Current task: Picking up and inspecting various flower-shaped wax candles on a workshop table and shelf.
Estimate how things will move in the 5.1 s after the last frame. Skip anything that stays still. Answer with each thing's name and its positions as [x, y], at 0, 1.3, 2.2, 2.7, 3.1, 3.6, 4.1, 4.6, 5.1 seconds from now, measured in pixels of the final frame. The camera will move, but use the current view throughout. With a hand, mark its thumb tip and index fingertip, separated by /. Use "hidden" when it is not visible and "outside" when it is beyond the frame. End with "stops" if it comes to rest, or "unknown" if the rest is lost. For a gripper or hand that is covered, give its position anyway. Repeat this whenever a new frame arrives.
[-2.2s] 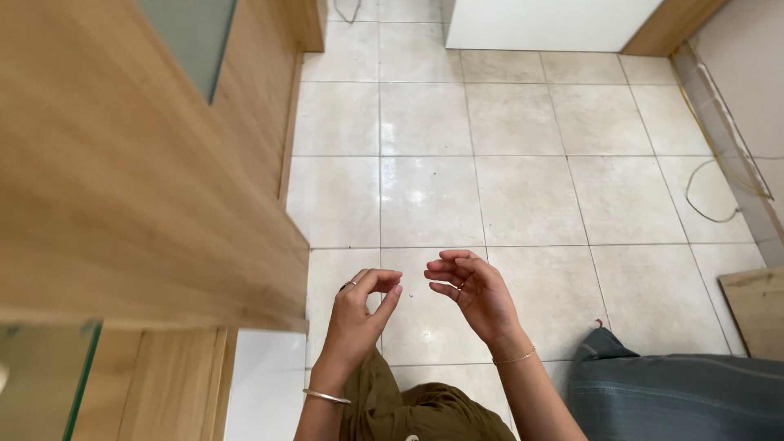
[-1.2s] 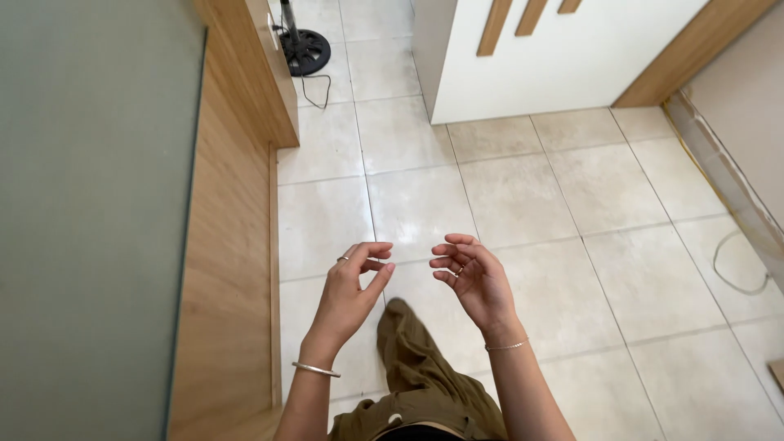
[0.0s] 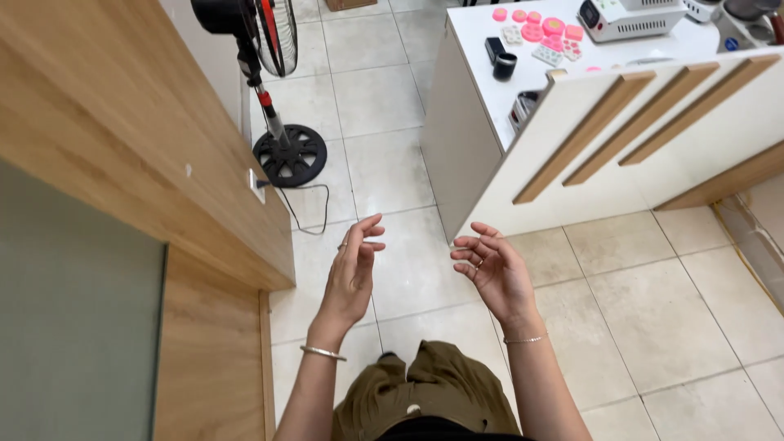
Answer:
left hand: [364, 249]/[379, 217] outside outside outside outside outside outside outside outside
right hand: [486, 237]/[474, 228] outside outside outside outside outside outside outside outside

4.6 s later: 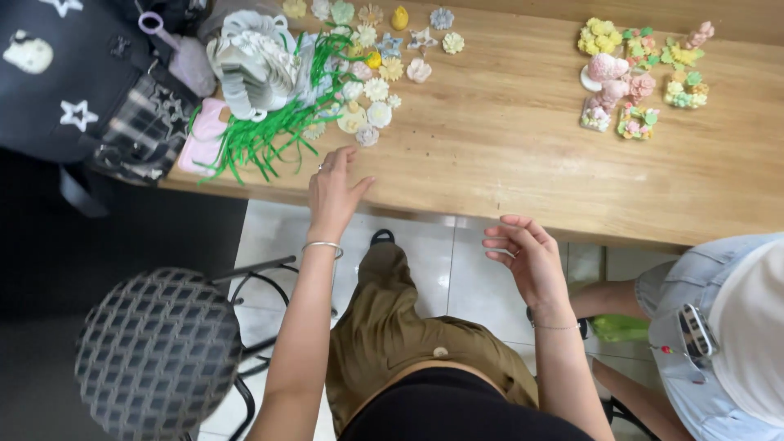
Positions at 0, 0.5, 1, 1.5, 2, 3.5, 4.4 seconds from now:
pale lavender rose-shaped candle: [368, 136] [368, 136] [369, 138] [394, 65] outside [440, 1] [478, 10]
left hand: [372, 180]/[353, 151] [369, 155]/[361, 121] [367, 153]/[368, 127] [404, 83]/[386, 56] [463, 27]/outside outside/[452, 5] [483, 40]/outside
right hand: [514, 227]/[504, 220] [457, 142]/[450, 137] [457, 124]/[451, 120] [454, 95]/[444, 88] [518, 29]/[478, 9] [523, 44]/[494, 25] [519, 35]/[496, 17]

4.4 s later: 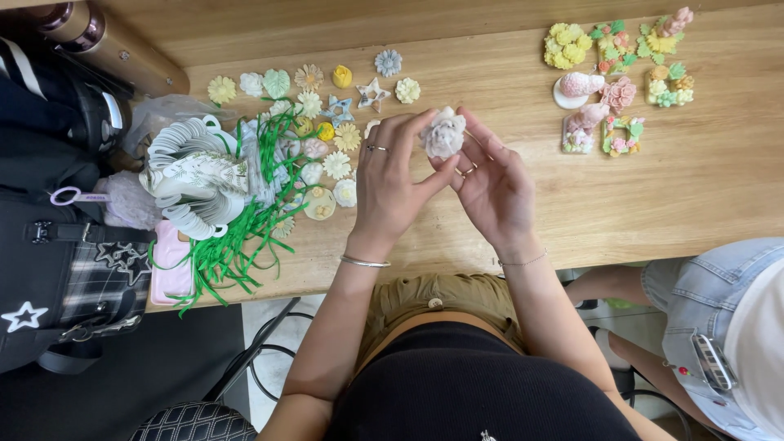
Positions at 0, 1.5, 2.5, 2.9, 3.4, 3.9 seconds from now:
pale lavender rose-shaped candle: [442, 135] [450, 148] [452, 142] [466, 148] [482, 157] [516, 137]
left hand: [455, 159]/[433, 110] [471, 175]/[441, 127] [466, 163]/[441, 97] [474, 177]/[455, 109] [455, 162]/[434, 113] [507, 163]/[479, 120]
right hand: [495, 142]/[462, 112] [480, 143]/[451, 140] [507, 137]/[447, 142] [500, 141]/[448, 143] [515, 149]/[462, 139] [550, 132]/[503, 122]

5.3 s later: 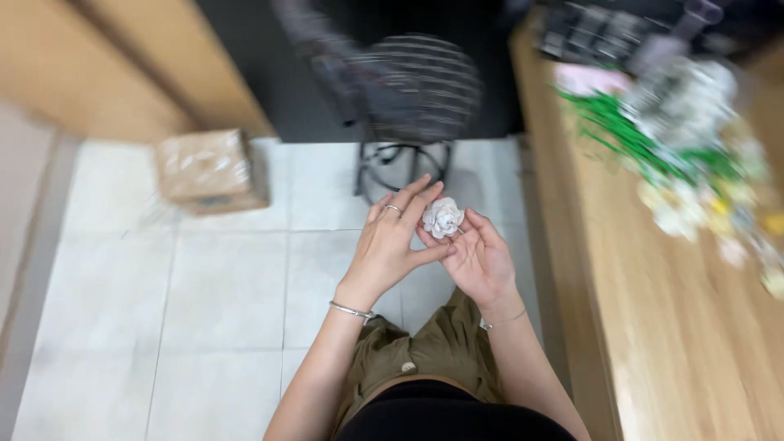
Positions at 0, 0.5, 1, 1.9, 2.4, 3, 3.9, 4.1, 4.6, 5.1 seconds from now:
pale lavender rose-shaped candle: [442, 218] [197, 275] [5, 301] outside outside outside hidden hidden hidden hidden
left hand: [452, 252]/[438, 187] [220, 296]/[154, 272] [28, 296]/outside outside outside outside unknown
right hand: [472, 211]/[442, 200] [220, 239]/[196, 259] [8, 261]/[3, 302] outside outside outside unknown

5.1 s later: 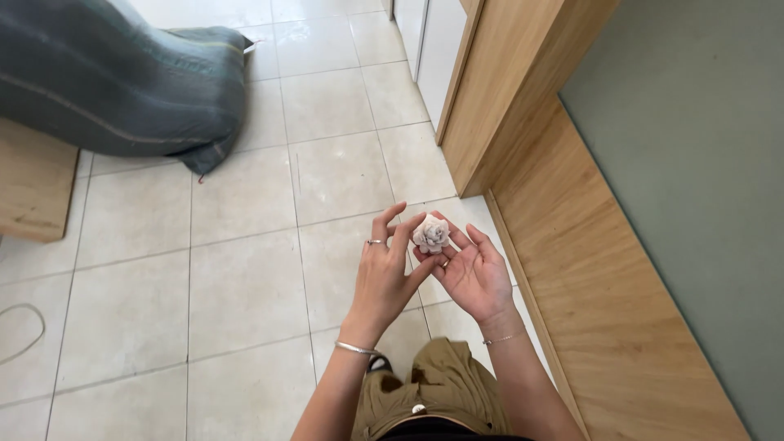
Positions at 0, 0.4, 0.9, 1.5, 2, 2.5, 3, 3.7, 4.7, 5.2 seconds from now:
pale lavender rose-shaped candle: [430, 234] [425, 113] [424, 9] outside outside outside outside outside outside hidden
left hand: [437, 260]/[421, 216] [424, 119]/[405, 86] [424, 2]/outside outside outside outside outside outside outside outside
right hand: [470, 226]/[433, 215] [455, 97]/[429, 90] outside outside outside outside outside outside outside outside

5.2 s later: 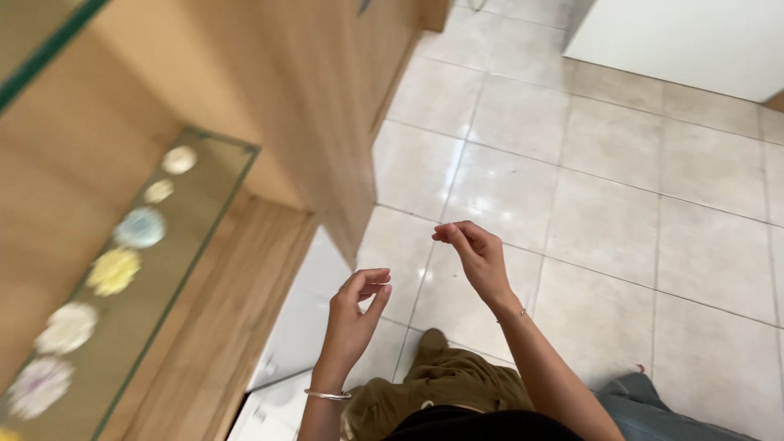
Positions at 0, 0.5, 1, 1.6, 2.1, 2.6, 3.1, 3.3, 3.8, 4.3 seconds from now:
left hand: [389, 286]/[388, 275] [531, 177]/[528, 163] [568, 21]/[567, 12] outside outside outside outside outside outside outside
right hand: [450, 229]/[437, 231] [588, 164]/[573, 167] [615, 20]/[605, 25] outside outside outside outside outside outside outside

